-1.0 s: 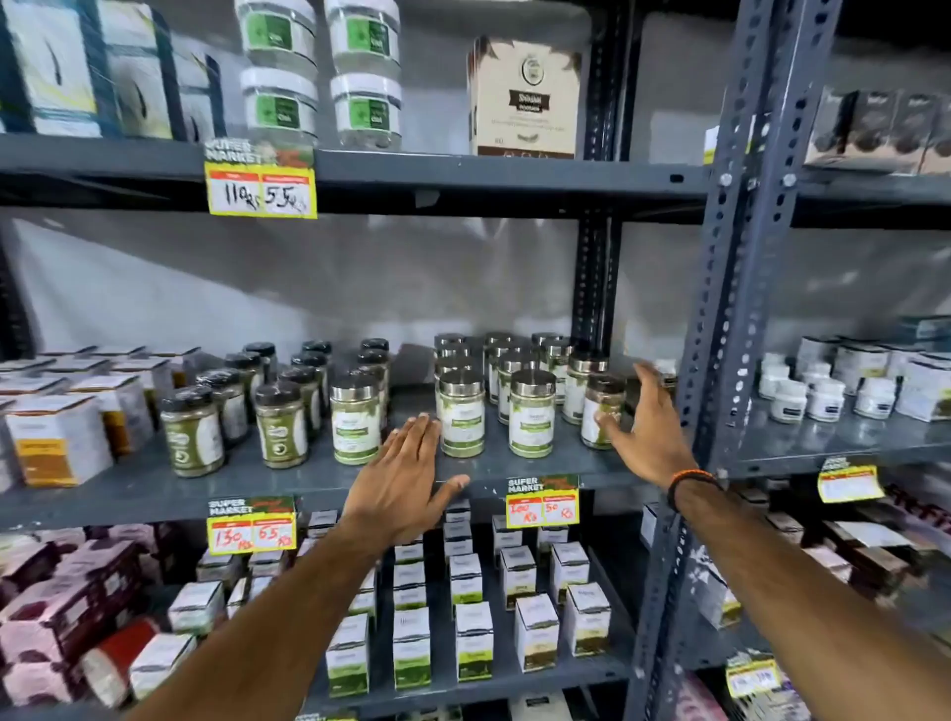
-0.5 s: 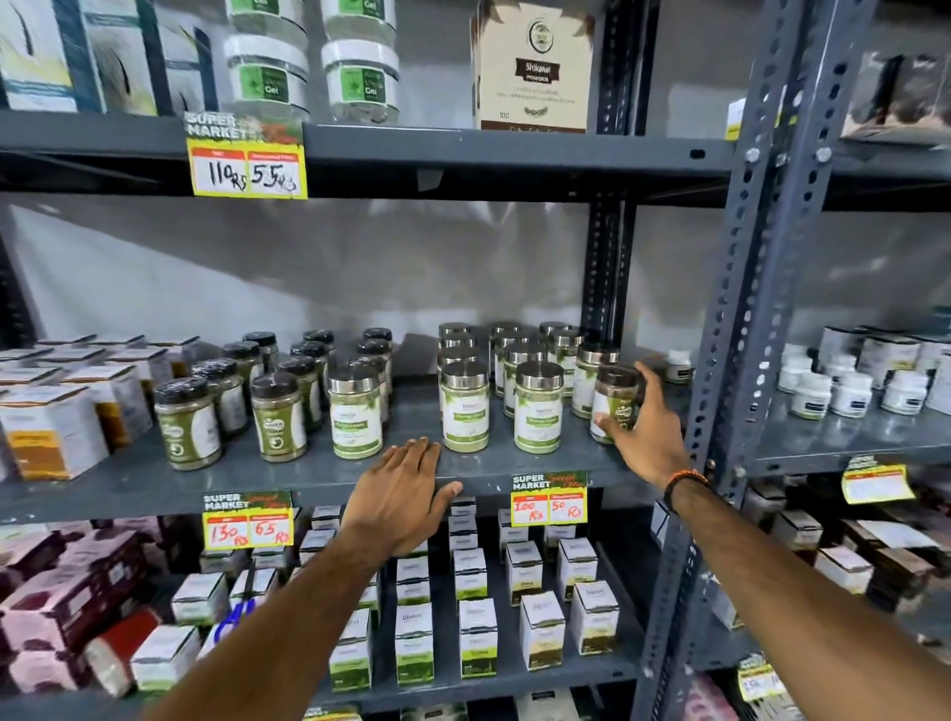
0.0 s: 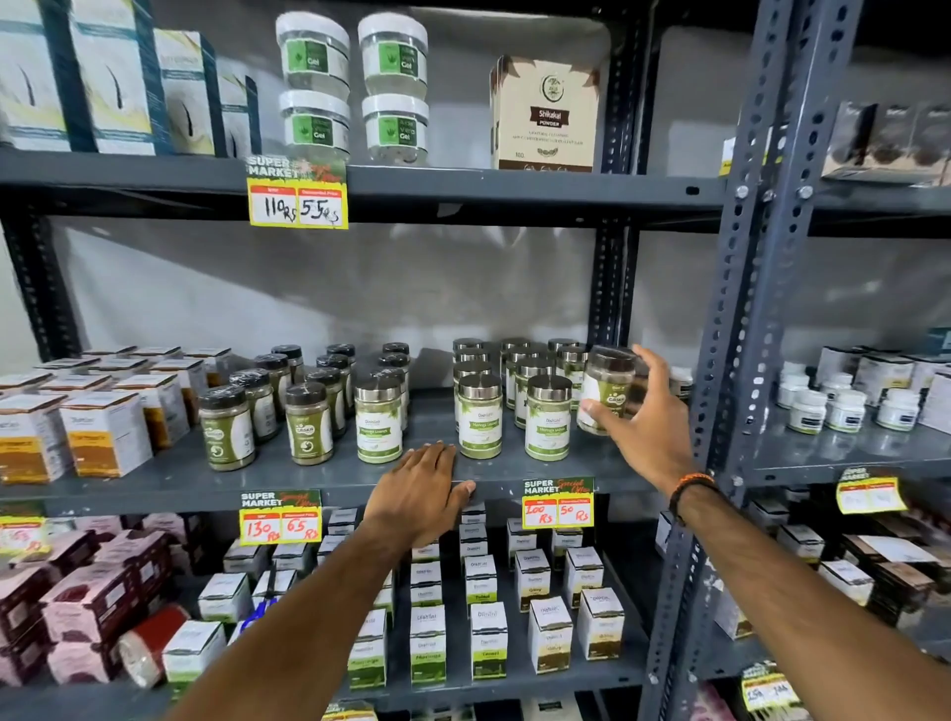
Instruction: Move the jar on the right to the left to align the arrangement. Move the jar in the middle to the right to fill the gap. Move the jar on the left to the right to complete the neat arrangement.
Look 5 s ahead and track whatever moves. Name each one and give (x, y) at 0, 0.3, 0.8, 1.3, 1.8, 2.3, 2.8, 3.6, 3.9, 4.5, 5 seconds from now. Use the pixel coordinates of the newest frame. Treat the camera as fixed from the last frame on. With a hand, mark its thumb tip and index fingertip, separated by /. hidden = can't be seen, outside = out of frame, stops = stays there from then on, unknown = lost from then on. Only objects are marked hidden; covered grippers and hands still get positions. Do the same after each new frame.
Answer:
small green jar with dark lid: (606, 391) (493, 386) (328, 436) stops
white-and-green jar with silver lid: (377, 418) (377, 418) (377, 418) (377, 418) (377, 418) (386, 416) (511, 350) (624, 422) (622, 419) stops
left hand: (470, 477)/(450, 442) (403, 443)/(385, 396) (187, 473)/(167, 434) (195, 482)/(182, 459) (195, 483)/(186, 464) (192, 484)/(177, 462) (333, 371)/(298, 328) (463, 467)/(443, 445) stops
right hand: (585, 406)/(634, 347) (469, 406)/(518, 338) (300, 457)/(347, 386) (289, 460)/(346, 390) (363, 418)/(402, 381) (370, 442)/(402, 405) (492, 384)/(523, 341) (617, 450)/(640, 412) (593, 456)/(635, 428) (601, 451)/(622, 433) (599, 451)/(625, 438)

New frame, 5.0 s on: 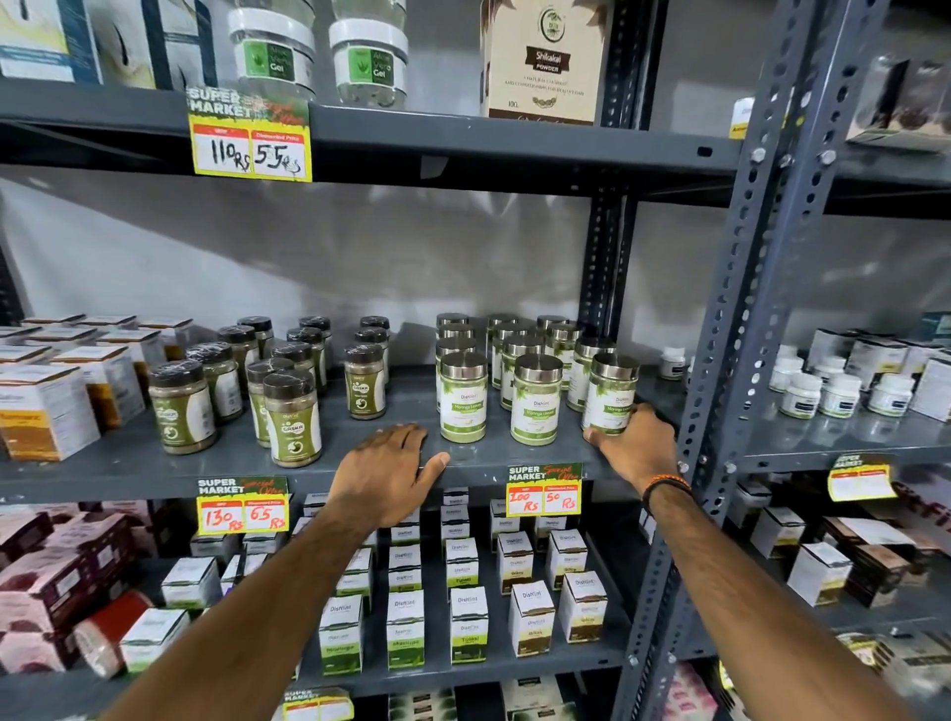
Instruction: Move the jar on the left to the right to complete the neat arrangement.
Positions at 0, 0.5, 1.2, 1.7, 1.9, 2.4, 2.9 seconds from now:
small green jar with dark lid: (293, 419) (293, 419) (293, 419) (302, 414) (341, 405) (356, 400) (360, 400)
left hand: (443, 453)/(420, 427) (434, 435)/(406, 396) (129, 444)/(92, 414) (166, 467)/(151, 440) stops
right hand: (589, 435)/(616, 421) (537, 397)/(578, 372) (251, 455)/(329, 399) (274, 455)/(313, 417) (308, 443)/(355, 407) (325, 440)/(359, 433) (332, 441)/(363, 433)

